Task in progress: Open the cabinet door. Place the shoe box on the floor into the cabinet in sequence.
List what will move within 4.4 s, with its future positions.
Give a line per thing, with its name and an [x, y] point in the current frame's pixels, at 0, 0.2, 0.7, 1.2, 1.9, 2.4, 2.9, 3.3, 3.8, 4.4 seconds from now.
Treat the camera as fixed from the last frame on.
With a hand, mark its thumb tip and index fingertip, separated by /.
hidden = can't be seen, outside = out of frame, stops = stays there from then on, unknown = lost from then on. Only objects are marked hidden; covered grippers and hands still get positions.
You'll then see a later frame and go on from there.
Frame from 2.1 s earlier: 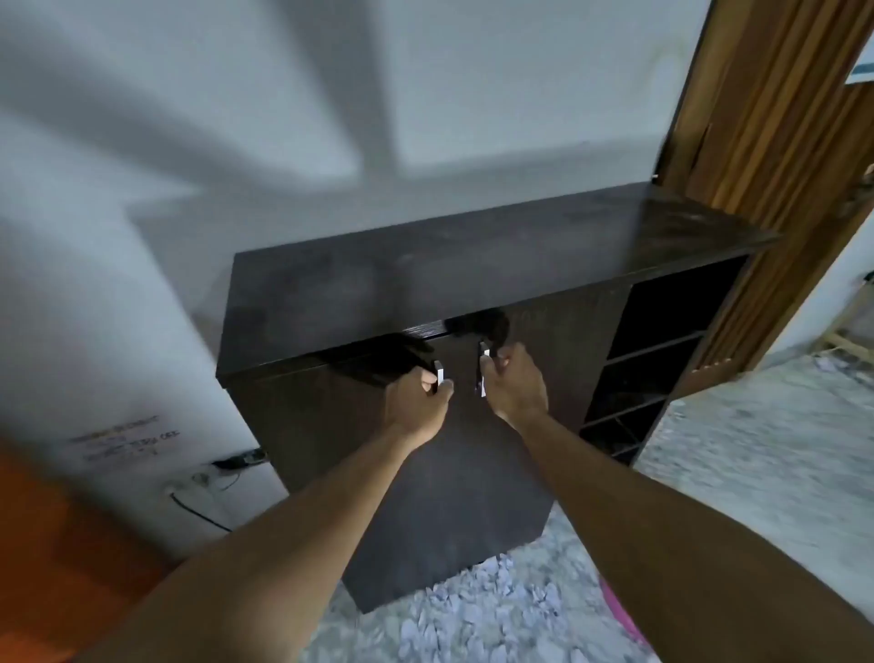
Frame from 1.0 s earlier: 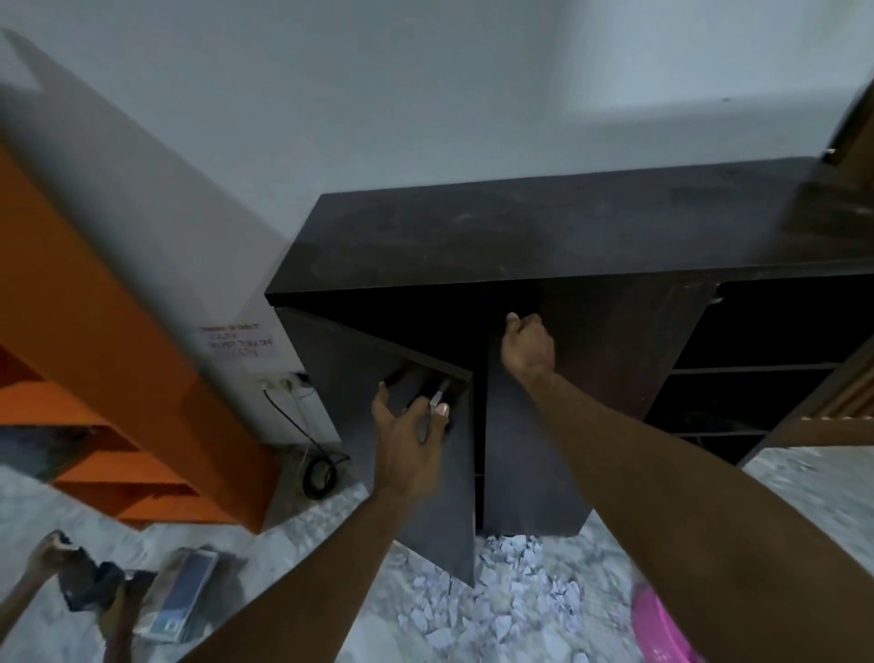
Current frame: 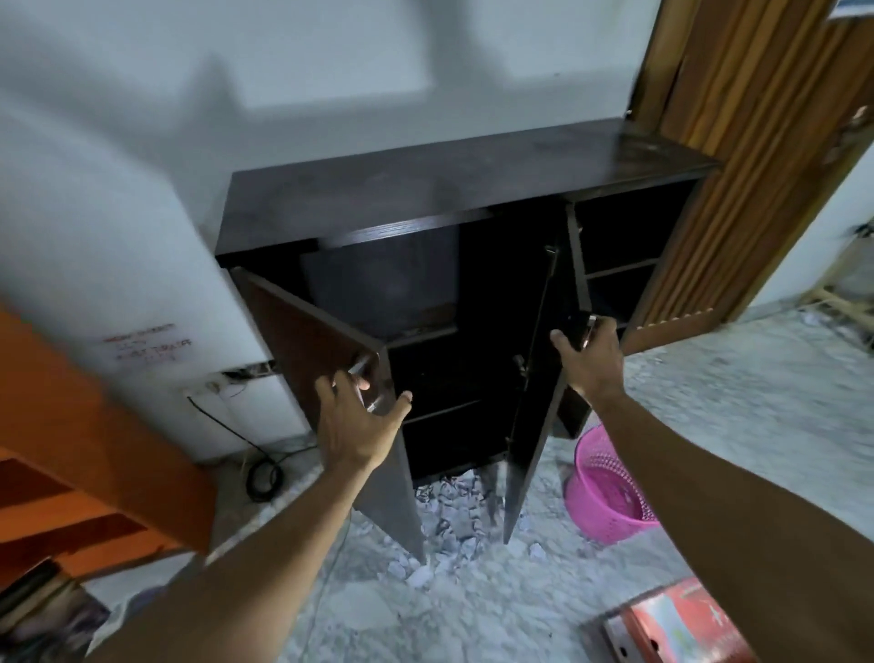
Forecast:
dark cabinet door, left-hinged: [335, 396] [317, 402] [286, 423] [361, 515] stops
dark cabinet door, right-hinged: [549, 376] [569, 366] [590, 362] [575, 370] stops
dark gray Onitsuka Tiger shoe box: hidden hidden hidden outside outside outside outside outside [516, 574] [444, 496]
left hand: [409, 395]/[366, 391] [363, 416]/[319, 412] [306, 498]/[279, 500] [482, 516]/[481, 506] [570, 623]/[573, 621] outside outside [589, 627]/[600, 620] [493, 531]/[498, 518] [410, 482]/[410, 478]
right hand: [556, 335]/[583, 331] [599, 328]/[618, 333] [624, 390]/[643, 390] [665, 533]/[670, 519] outside outside outside outside [546, 622]/[564, 624] [479, 501]/[491, 493]

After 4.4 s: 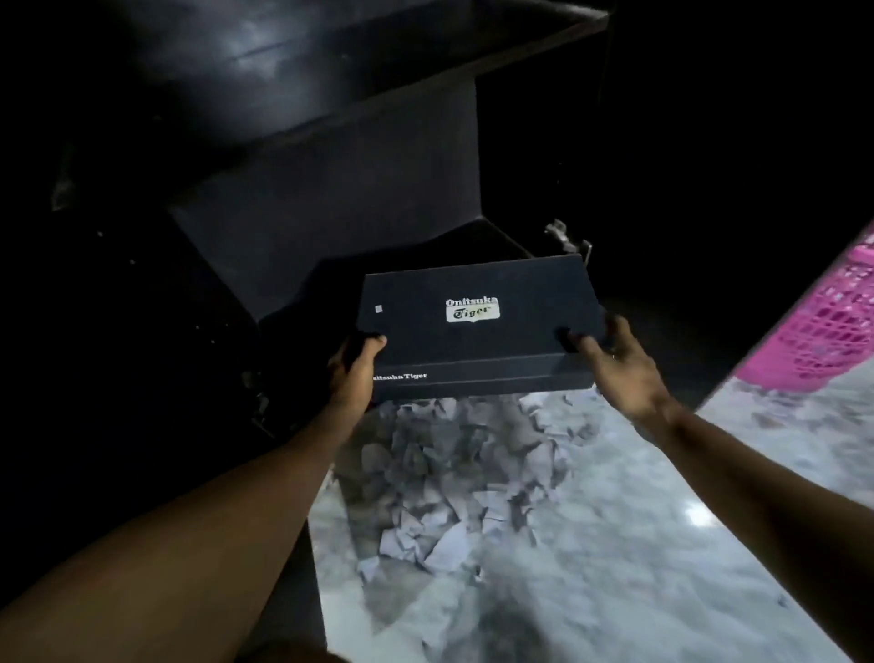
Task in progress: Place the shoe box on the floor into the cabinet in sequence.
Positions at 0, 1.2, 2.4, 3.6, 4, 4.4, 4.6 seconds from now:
dark gray Onitsuka Tiger shoe box: [475, 325] [386, 346] stops
tan shoe box with diamond logo: hidden hidden outside [605, 345] [413, 267] [346, 285] [346, 289]
left hand: [381, 340]/[379, 335] [380, 388]/[367, 404] outside [483, 328]/[475, 331] [318, 301]/[322, 309] unknown
right hand: [568, 331]/[585, 313] [474, 325]/[484, 311] unknown

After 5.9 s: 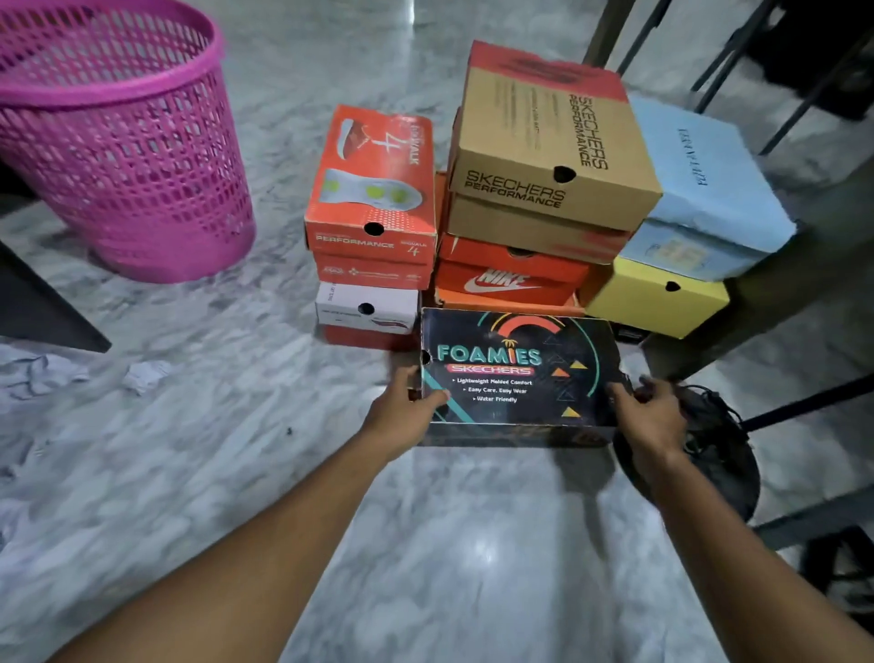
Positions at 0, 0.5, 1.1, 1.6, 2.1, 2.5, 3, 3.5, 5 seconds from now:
black Skechers Foamies shoe box: [519, 372] [400, 405] outside hidden hidden hidden hidden hidden hidden
orange-red Skechers GoWalk 4 shoe box: [373, 187] [373, 187] [373, 187] [373, 187] [373, 187] [373, 187] [373, 187] [368, 197] outside
left hand: [446, 386]/[427, 369] [291, 426]/[264, 367] unknown
right hand: [608, 383]/[626, 386] [501, 433]/[514, 457] outside unknown

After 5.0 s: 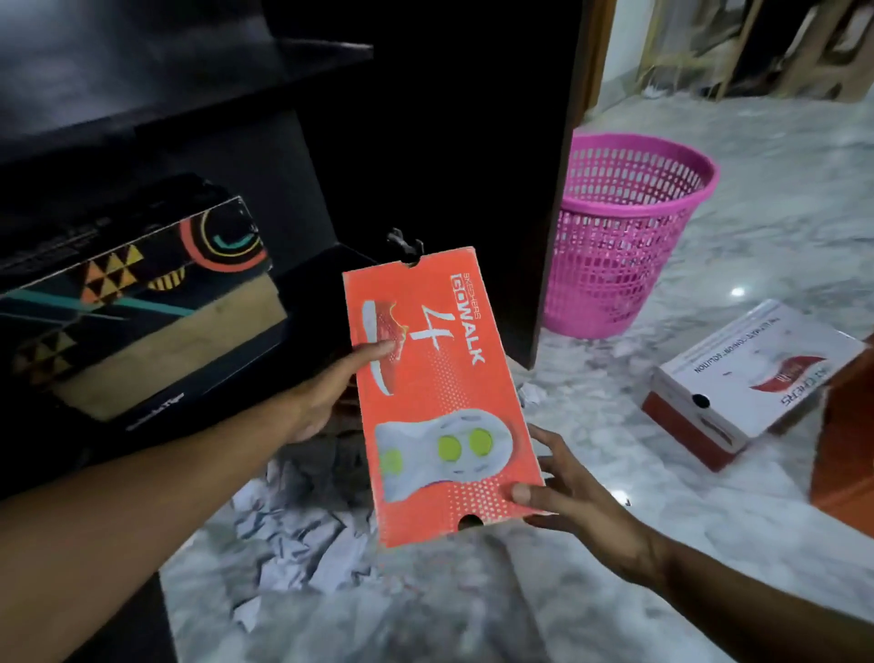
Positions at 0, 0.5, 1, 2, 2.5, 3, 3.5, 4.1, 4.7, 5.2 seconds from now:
orange-red Skechers GoWalk 4 shoe box: [437, 390] [378, 291] [331, 273] [354, 289] stops
white Skechers Arch Fit shoe box: [754, 372] [754, 372] [754, 372] [754, 372] [767, 370] [760, 374] [680, 424] [430, 400] [350, 260] [310, 226]
left hand: [399, 339]/[406, 344] [364, 320]/[363, 337] [341, 318]/[342, 326] [505, 377]/[513, 365] [681, 371]/[664, 368] [689, 370]/[675, 370] [605, 418]/[598, 400] [409, 338]/[428, 366] [312, 253]/[328, 270] [284, 244]/[306, 273]
right hand: [511, 491]/[518, 425] [433, 313]/[443, 325] [379, 274]/[383, 294] [588, 376]/[583, 380] [779, 411]/[796, 428] [752, 410]/[755, 420] [760, 406]/[745, 413] [495, 332]/[499, 319] [410, 262]/[400, 262] [332, 210]/[355, 249]

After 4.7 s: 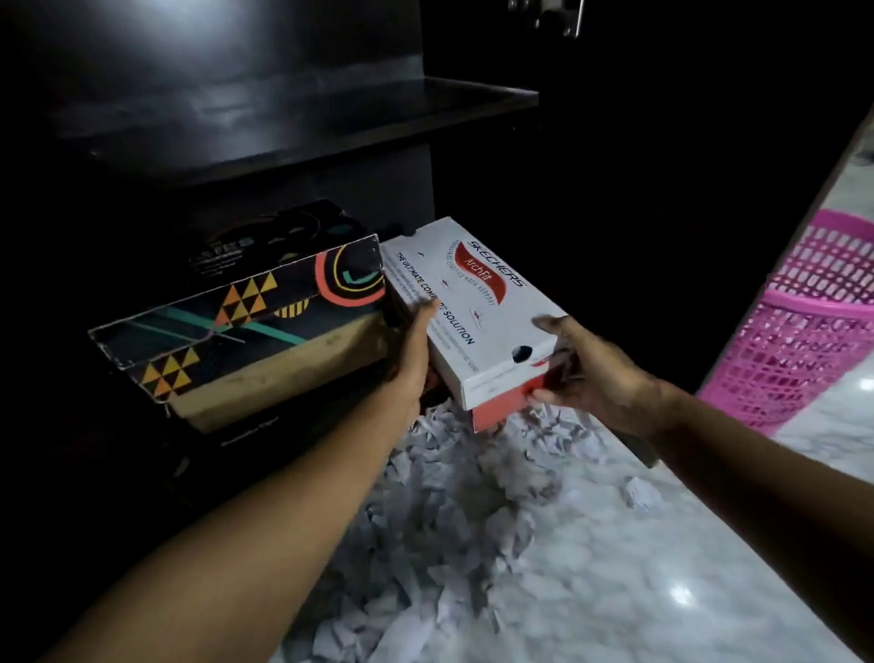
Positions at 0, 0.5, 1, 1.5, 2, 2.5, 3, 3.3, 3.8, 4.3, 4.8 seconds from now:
white Skechers Arch Fit shoe box: [471, 312] [425, 263] [421, 253] stops
tan and red Skechers Performance shoe box: outside outside outside outside outside outside outside outside [656, 403] [429, 82] [192, 35]
left hand: [440, 305]/[449, 321] [406, 285]/[419, 316] [458, 319]/[454, 346] [735, 399]/[738, 413] outside outside outside outside [618, 104]/[638, 151] outside outside
right hand: [546, 331]/[532, 328] [460, 255]/[472, 296] [482, 286]/[488, 301] [804, 416]/[799, 413] unknown

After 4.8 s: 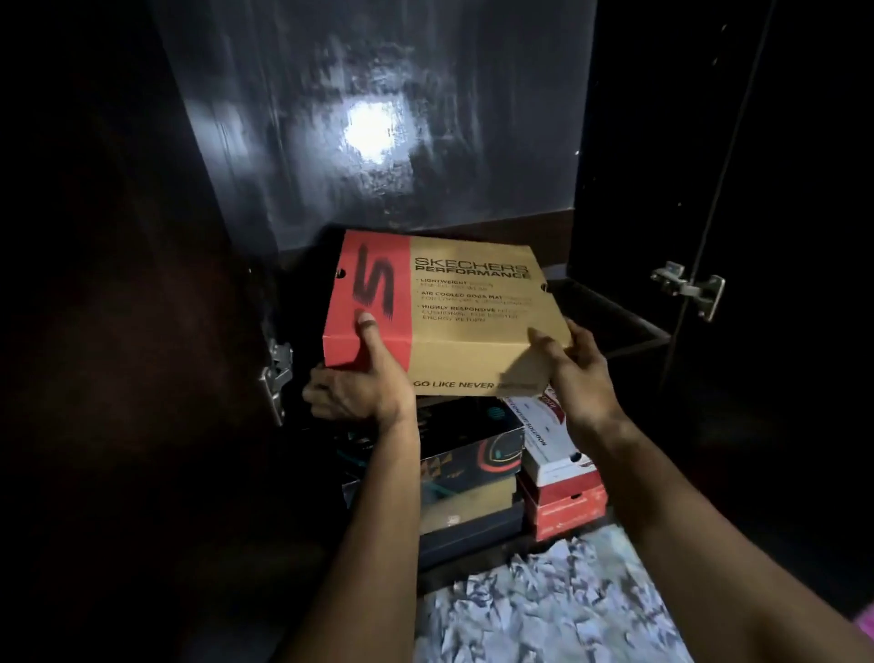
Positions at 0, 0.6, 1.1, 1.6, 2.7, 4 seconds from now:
tan and red Skechers Performance shoe box: [440, 312] [398, 326] [439, 338] stops
left hand: [360, 314]/[338, 363] [360, 362]/[304, 384] [431, 390]/[402, 378] outside outside outside/[842, 576]
right hand: [532, 335]/[548, 323] [480, 302]/[494, 307] [537, 357]/[549, 362] outside unknown

